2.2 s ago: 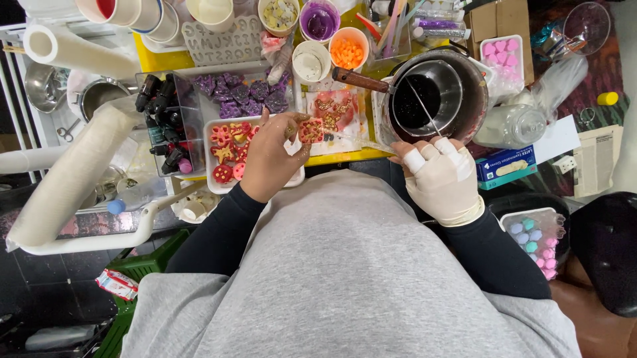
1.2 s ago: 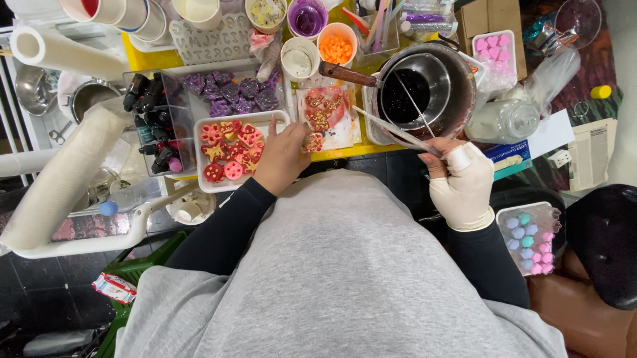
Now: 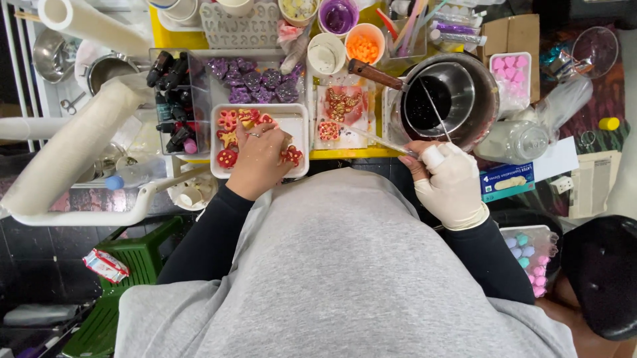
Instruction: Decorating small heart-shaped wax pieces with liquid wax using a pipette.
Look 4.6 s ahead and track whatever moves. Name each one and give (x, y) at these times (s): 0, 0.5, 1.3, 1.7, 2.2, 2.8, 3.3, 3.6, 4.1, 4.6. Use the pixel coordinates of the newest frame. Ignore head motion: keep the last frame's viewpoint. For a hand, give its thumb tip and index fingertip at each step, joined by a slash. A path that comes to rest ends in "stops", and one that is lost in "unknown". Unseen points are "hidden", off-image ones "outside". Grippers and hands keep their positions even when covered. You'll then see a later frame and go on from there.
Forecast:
clear plastic pipette: (378, 140) (373, 146) (390, 140) (373, 136) (387, 121) (361, 126) (360, 142) (358, 155) hidden hidden
flower-shaped red wax piece: (292, 156) (294, 152) (323, 133) (325, 135) (333, 136) (338, 137) (336, 134) stops
left hand: (290, 163)/(285, 144) (295, 157)/(289, 143) (324, 146)/(299, 138) (328, 150)/(302, 142) (329, 152)/(315, 142) (333, 151)/(320, 141) (335, 147)/(322, 137) (336, 148)/(320, 135) (340, 146)/(321, 114) (340, 150)/(326, 115)
right hand: (402, 158)/(410, 151) (390, 162)/(397, 153) (408, 158)/(414, 149) (395, 160)/(401, 149) (401, 155)/(395, 156) (365, 154)/(361, 148) (368, 156)/(358, 152) (367, 159)/(351, 158) (362, 168)/(343, 164) (354, 171)/(356, 173)

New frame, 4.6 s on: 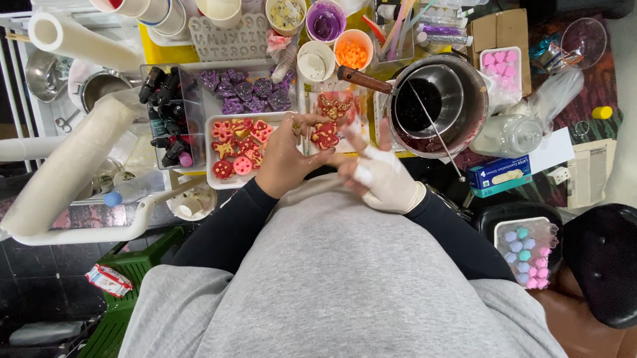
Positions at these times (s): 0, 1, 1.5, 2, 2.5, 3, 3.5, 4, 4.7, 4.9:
clear plastic pipette: hidden (361, 136) (370, 138) (362, 139) (352, 143) (347, 142) (347, 142) (381, 131) (372, 134) (372, 136)
flower-shaped red wax piece: (324, 136) (320, 138) (319, 143) (320, 150) (317, 153) (319, 153) (319, 150) (317, 138) stops
left hand: (332, 154)/(316, 120) (324, 152)/(305, 136) (322, 156)/(306, 141) (319, 165)/(319, 134) (316, 164)/(315, 141) (317, 164)/(316, 139) (318, 162)/(318, 137) (318, 151)/(306, 136) stops
right hand: (347, 174)/(348, 175) (399, 151)/(390, 136) (422, 140)/(415, 124) (410, 137)/(401, 125) (391, 139)/(381, 127) (383, 147)/(370, 126) (390, 146)/(374, 120) (423, 137)/(419, 119) (412, 143)/(403, 125) (420, 144)/(404, 128)

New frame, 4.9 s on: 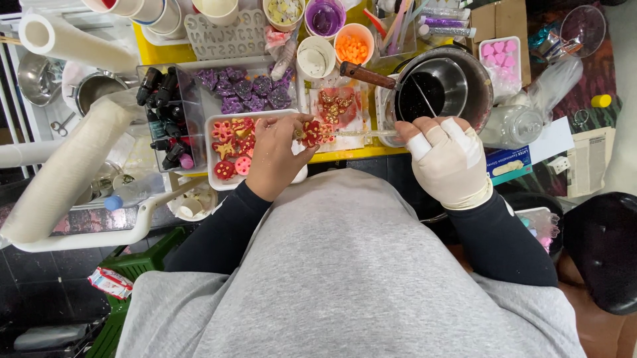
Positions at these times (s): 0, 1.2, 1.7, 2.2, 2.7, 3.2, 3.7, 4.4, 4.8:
left hand: (313, 147)/(298, 136) (313, 143)/(294, 131) (313, 142)/(295, 133) (313, 144)/(298, 130) (313, 144)/(297, 133) (318, 144)/(295, 127) (320, 145)/(296, 130) (320, 145)/(310, 116) (323, 145)/(312, 115)
right hand: (417, 139)/(400, 123) (411, 140)/(399, 127) (410, 141)/(398, 127) (408, 140)/(399, 127) (404, 140)/(398, 125) (411, 142)/(400, 123) (409, 145)/(396, 128) (414, 147)/(404, 135) (410, 143)/(408, 128)

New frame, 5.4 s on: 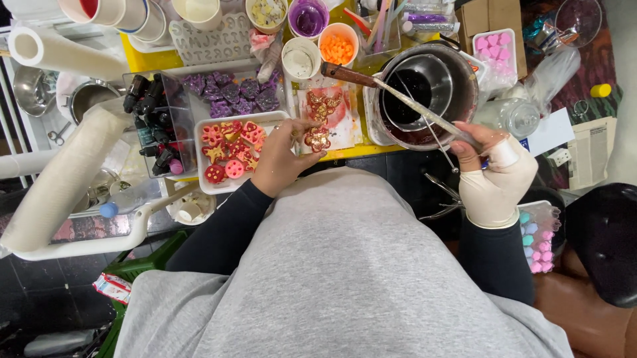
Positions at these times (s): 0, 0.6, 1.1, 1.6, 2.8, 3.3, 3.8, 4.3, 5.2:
clear plastic pipette: (426, 111) (420, 127) (422, 128) (385, 130) (358, 146) (358, 146) (361, 143) (356, 148) (347, 153)
flower-shaped red wax piece: (317, 139) (350, 135) (345, 133) stops
heart-shaped pink and red wax piece: hidden (268, 148) (268, 148) (268, 148) (284, 142) (286, 142) (302, 154) (306, 158) (303, 159)
left hand: (322, 152)/(301, 135) (346, 145)/(344, 125) (349, 146)/(345, 121) (280, 170)/(268, 149) (292, 159)/(279, 141) (292, 154)/(279, 135) (307, 168)/(300, 145) (309, 170)/(304, 151) (306, 171)/(300, 154)
right hand: (450, 139)/(462, 131) (446, 149)/(457, 138) (447, 150)/(457, 138) (408, 144)/(414, 132) (376, 157)/(382, 145) (377, 154)/(381, 142) (400, 142)/(398, 133) (402, 143)/(388, 136) (399, 148)/(381, 142)

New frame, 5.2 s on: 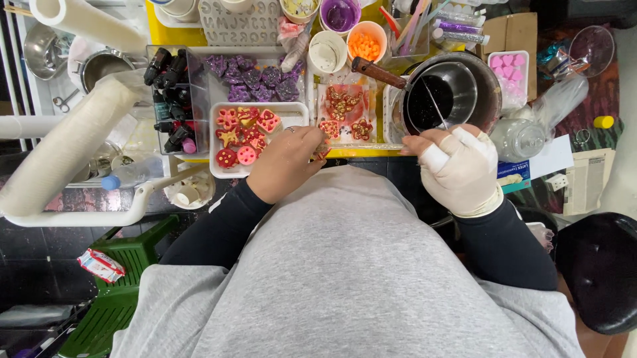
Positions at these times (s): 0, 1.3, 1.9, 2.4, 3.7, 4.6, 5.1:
clear plastic pipette: (370, 147) (358, 145) (379, 132) (371, 134) (381, 140) (313, 147) (312, 153)
heart-shaped pink and red wax piece: (322, 149) (321, 149) (317, 132) (315, 131) (319, 128) (235, 137) (238, 139)
left hand: (322, 162)/(319, 144) (320, 161)/(321, 138) (316, 147)/(309, 125) (317, 144)/(302, 130) (324, 143)/(308, 122) (251, 143)/(225, 144) (251, 147)/(224, 150)
right hand: (423, 148)/(408, 139) (390, 150)/(386, 134) (427, 143)/(417, 127) (417, 144)/(404, 130) (409, 149)/(408, 138) (345, 149)/(339, 142) (348, 158)/(339, 152)

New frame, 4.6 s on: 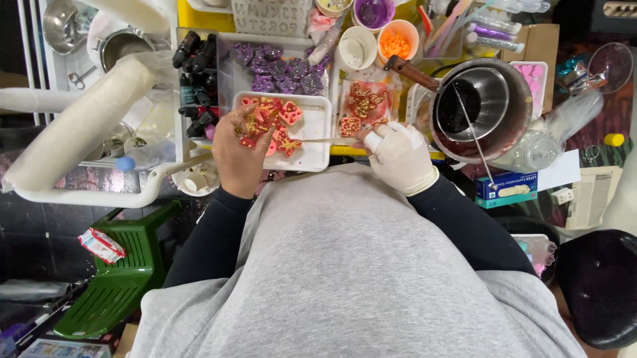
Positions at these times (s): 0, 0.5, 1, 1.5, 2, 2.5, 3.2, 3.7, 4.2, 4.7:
clear plastic pipette: (333, 140) (331, 146) (336, 155) (349, 152) (355, 150) (351, 145) (363, 131) (373, 126) (375, 151) (377, 145)
heart-shaped pink and red wax piece: (256, 123) (258, 126) (275, 132) (284, 133) (287, 132) (285, 131) (286, 132) (295, 134) (327, 130) (328, 128)
left hand: (271, 131)/(245, 130) (271, 135)/(245, 135) (284, 143)/(258, 141) (291, 146)/(267, 142) (294, 144)/(268, 143) (293, 144)/(268, 144) (294, 144)/(270, 145) (300, 146)/(279, 143) (329, 144)/(314, 134) (330, 141)/(315, 131)
right hand: (366, 145)/(360, 138) (367, 154)/(360, 147) (367, 160)/(370, 158) (378, 162)/(384, 152) (382, 162)/(383, 153) (385, 155)/(378, 147) (393, 146)/(392, 138) (396, 145)/(401, 136) (410, 167)/(413, 165) (400, 163)/(407, 162)

